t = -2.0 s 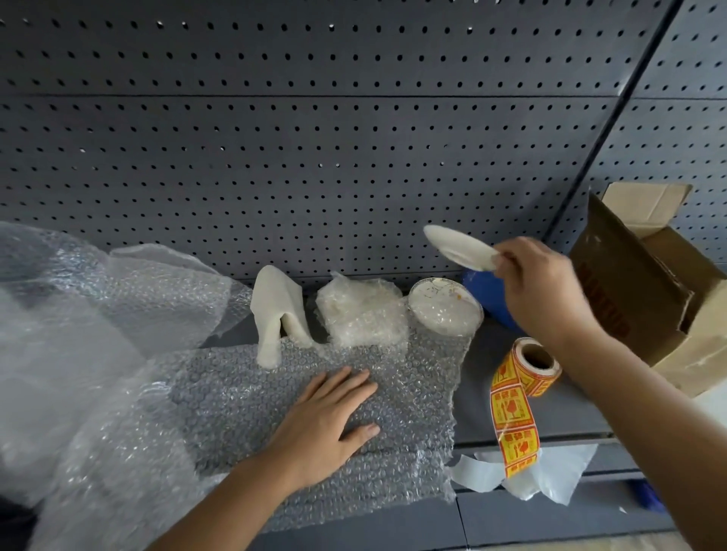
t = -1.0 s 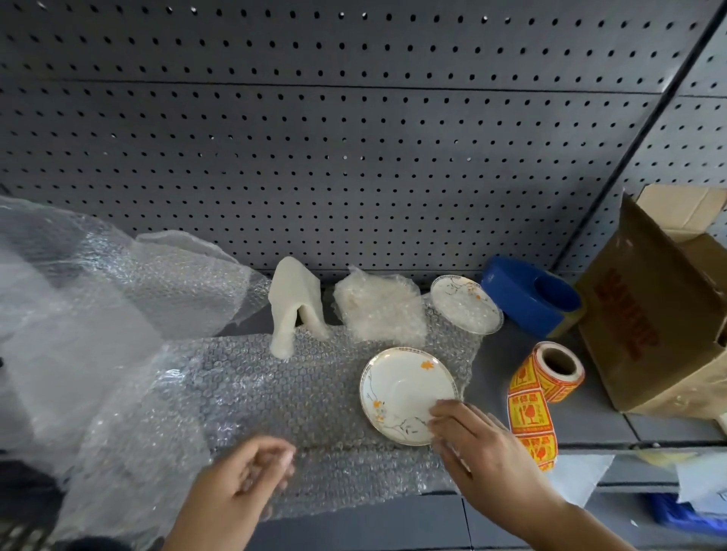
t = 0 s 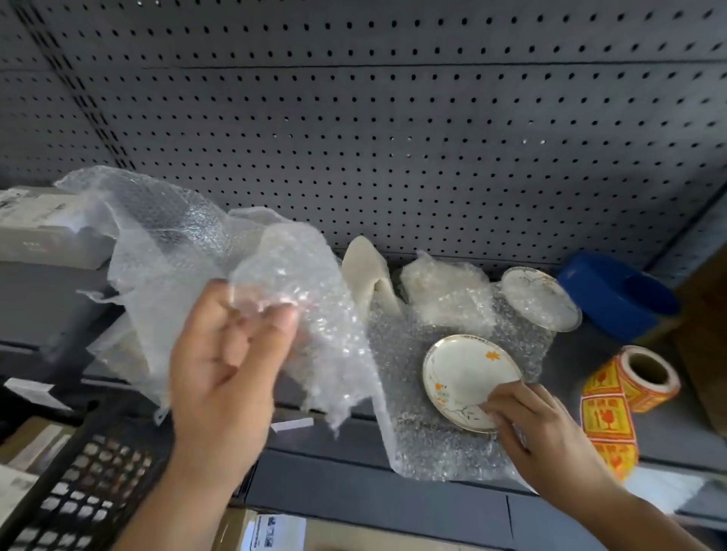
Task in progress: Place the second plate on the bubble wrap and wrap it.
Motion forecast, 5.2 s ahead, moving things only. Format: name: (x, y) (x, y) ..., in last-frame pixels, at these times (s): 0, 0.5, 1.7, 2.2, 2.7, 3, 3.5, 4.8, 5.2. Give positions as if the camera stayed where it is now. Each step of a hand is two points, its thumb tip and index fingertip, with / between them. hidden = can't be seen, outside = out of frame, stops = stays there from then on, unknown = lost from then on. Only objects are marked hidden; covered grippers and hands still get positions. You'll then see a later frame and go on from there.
white floral plate: (473, 383) (477, 364) (480, 383) (443, 345) (424, 323) (418, 323) (447, 314) (535, 274) (539, 248)
bubble wrap sheet: (363, 358) (587, 310) (556, 377) (503, 351) (475, 335) (437, 339) (458, 338) (513, 309) (512, 291)
left hand: (295, 309)/(281, 311) outside (458, 365)/(457, 350) (419, 325)/(417, 302) (399, 296)/(398, 270) (394, 295)/(391, 270) (430, 327)/(427, 282) (436, 395)/(449, 437) unknown
right hand: (499, 422)/(488, 415) (534, 488)/(556, 480) unknown

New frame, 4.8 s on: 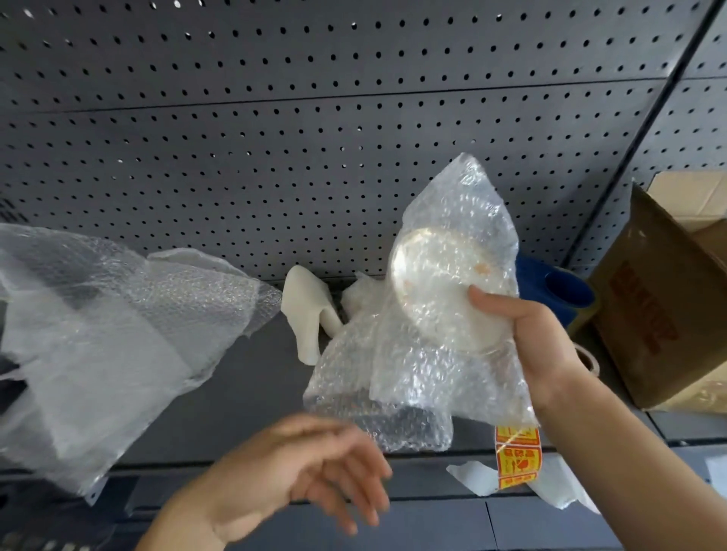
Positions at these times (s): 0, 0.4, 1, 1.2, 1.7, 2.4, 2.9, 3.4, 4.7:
white floral plate: (451, 290) (438, 273) (395, 386) (407, 383) (389, 383) (375, 367) (379, 369) (392, 374) (398, 392)
bubble wrap sheet: (432, 329) (414, 322) (385, 381) (412, 368) (401, 388) (383, 384) (383, 383) (396, 382) (406, 414)
right hand: (467, 293)/(445, 288) (457, 280)/(419, 281) (407, 373)/(391, 371) (413, 356)/(383, 365) (407, 375)/(398, 382) (435, 352)/(411, 350) (400, 363)/(398, 320) (415, 333)/(406, 333) (413, 364)/(389, 339)

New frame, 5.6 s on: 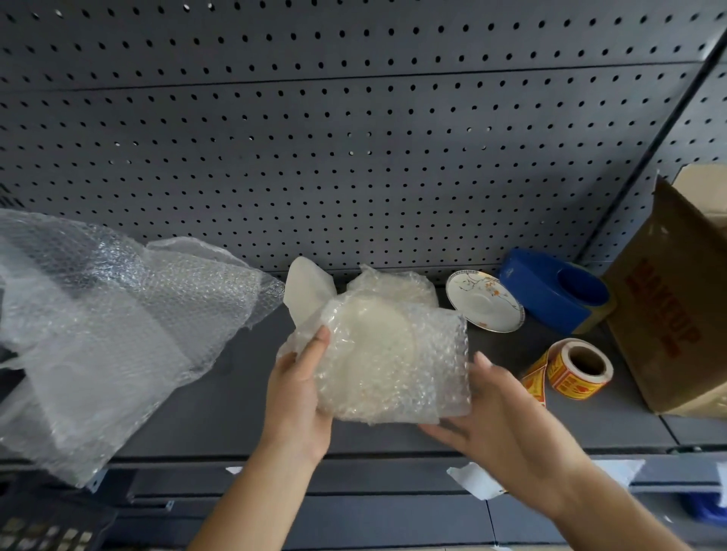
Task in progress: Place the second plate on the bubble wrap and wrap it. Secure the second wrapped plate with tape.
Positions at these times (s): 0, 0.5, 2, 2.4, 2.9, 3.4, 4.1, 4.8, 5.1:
white floral plate: (368, 358) (390, 375) (389, 396) (387, 394) (373, 389) (346, 411) (343, 390) (349, 378) (351, 380)
bubble wrap sheet: (386, 359) (393, 371) (403, 397) (402, 393) (389, 392) (351, 417) (345, 394) (357, 388) (358, 390)
blue tape dispenser: (556, 292) (556, 292) (545, 285) (554, 273) (549, 260) (381, 386) (391, 379) (398, 361) (397, 354)
left hand: (329, 329)/(329, 320) (359, 358)/(339, 350) (386, 388)/(368, 378) (378, 385)/(352, 364) (361, 370)/(351, 340) (339, 367)/(338, 357) (362, 402)/(329, 345) (330, 386)/(340, 321) (331, 374)/(329, 324)
right hand: (468, 355)/(427, 350) (435, 367)/(428, 335) (538, 307)/(565, 286) (557, 296)/(575, 282) (573, 278)/(551, 265) (410, 393)/(392, 376) (425, 390)/(397, 373) (408, 335)/(399, 344) (392, 325)/(403, 345)

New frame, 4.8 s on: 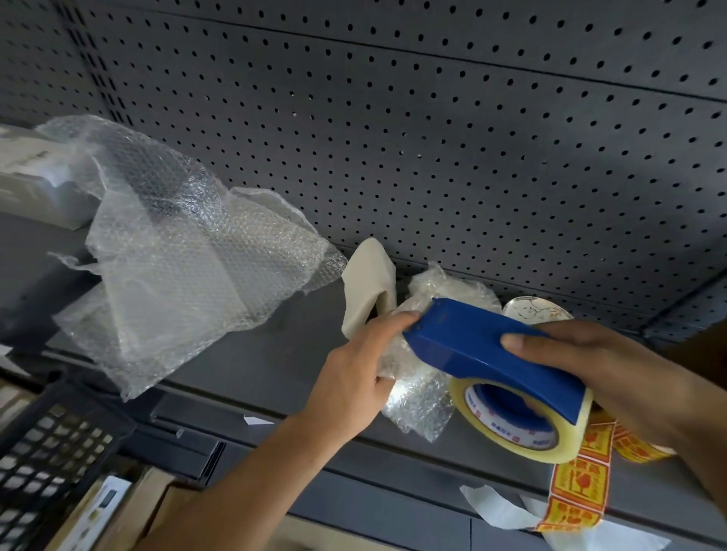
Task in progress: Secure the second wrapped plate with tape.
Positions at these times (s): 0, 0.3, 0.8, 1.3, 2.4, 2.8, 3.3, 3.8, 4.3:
white floral plate: (409, 373) (408, 374) (401, 369) (404, 383) (407, 354) (402, 313) (419, 304) (415, 303) (357, 276)
bubble wrap sheet: (415, 384) (413, 386) (406, 380) (407, 395) (410, 366) (405, 322) (422, 308) (418, 309) (373, 286)
blue tape dispenser: (502, 375) (497, 367) (484, 360) (499, 376) (497, 368) (529, 409) (536, 388) (533, 385) (623, 406)
left hand: (382, 374)/(418, 314) (384, 362)/(403, 313) (366, 343)/(384, 289) (397, 359)/(414, 297) (382, 309)/(385, 307) (357, 290)/(357, 276) (402, 292)/(405, 257) (411, 284)/(381, 266) (338, 262)/(336, 252)
right hand: (518, 351)/(482, 355) (498, 336)/(482, 356) (475, 310)/(470, 354) (486, 319)/(495, 371) (518, 320)/(496, 373) (553, 363)/(513, 382) (532, 354)/(564, 400) (538, 361)/(558, 398) (647, 379)/(620, 384)

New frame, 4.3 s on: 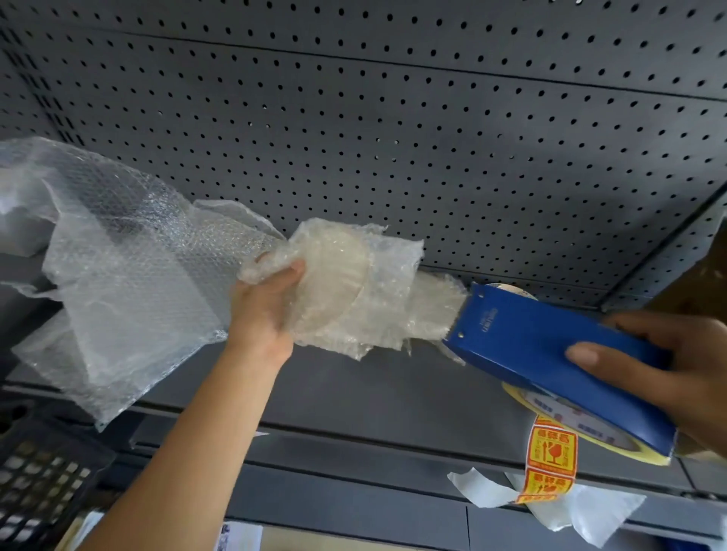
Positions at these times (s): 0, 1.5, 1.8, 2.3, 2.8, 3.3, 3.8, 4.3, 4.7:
white floral plate: (325, 277) (357, 280) (349, 278) (387, 294) (381, 273) (365, 296) (364, 347) (356, 350) (368, 332)
bubble wrap sheet: (341, 286) (351, 268) (346, 272) (387, 289) (381, 268) (370, 298) (364, 347) (356, 350) (368, 332)
blue tape dispenser: (562, 369) (454, 331) (474, 359) (483, 361) (514, 346) (489, 363) (463, 373) (447, 360) (459, 349)
left hand: (304, 265)/(302, 256) (344, 266)/(376, 268) (315, 260)/(342, 264) (365, 278)/(397, 280) (381, 324)/(350, 237) (364, 295)/(340, 273) (358, 327)/(332, 327) (361, 349)/(346, 318) (345, 326)/(353, 294)
right hand: (573, 340)/(563, 351) (460, 290)/(458, 329) (487, 328)/(496, 365) (506, 364)/(513, 377) (574, 317)/(505, 322) (510, 311)/(483, 342) (483, 319)/(462, 342) (465, 307)/(449, 341) (477, 299)/(460, 330)

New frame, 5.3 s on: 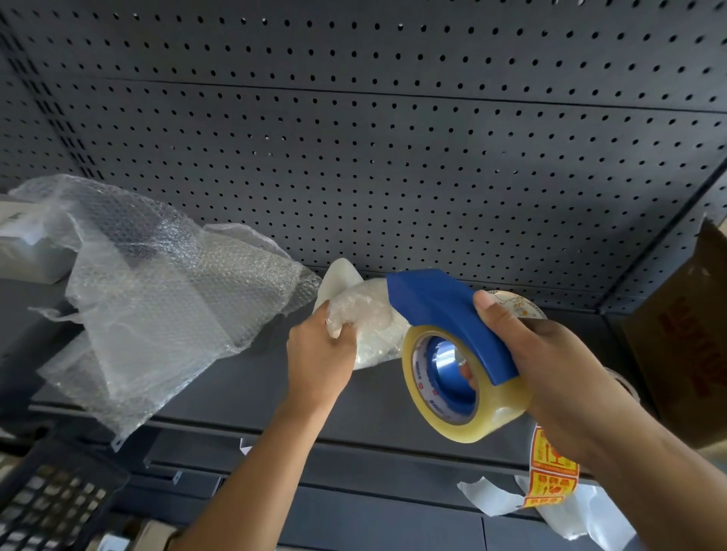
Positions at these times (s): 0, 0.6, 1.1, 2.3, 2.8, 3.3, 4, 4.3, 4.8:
white floral plate: (368, 323) (381, 307) (381, 314) (394, 296) (351, 263) (359, 316) (392, 315) (389, 319) (405, 335)
bubble wrap sheet: (368, 323) (381, 301) (381, 308) (394, 296) (354, 263) (362, 317) (396, 313) (394, 317) (408, 336)
blue tape dispenser: (457, 350) (446, 366) (451, 367) (479, 373) (510, 368) (622, 280) (578, 305) (576, 305) (582, 302)
left hand: (345, 324)/(351, 321) (380, 310)/(391, 296) (385, 284)/(385, 281) (391, 297)/(379, 265) (326, 220)/(327, 225) (348, 289)/(339, 283) (376, 279)/(379, 266) (385, 292)/(378, 274) (398, 317)/(394, 292)
right hand: (478, 299)/(455, 341) (468, 331)/(451, 358) (464, 321)/(456, 354) (440, 301)/(475, 349) (449, 313)/(513, 346) (662, 248)/(662, 274) (579, 320)/(593, 316) (573, 318)/(591, 320) (579, 314)/(598, 321)

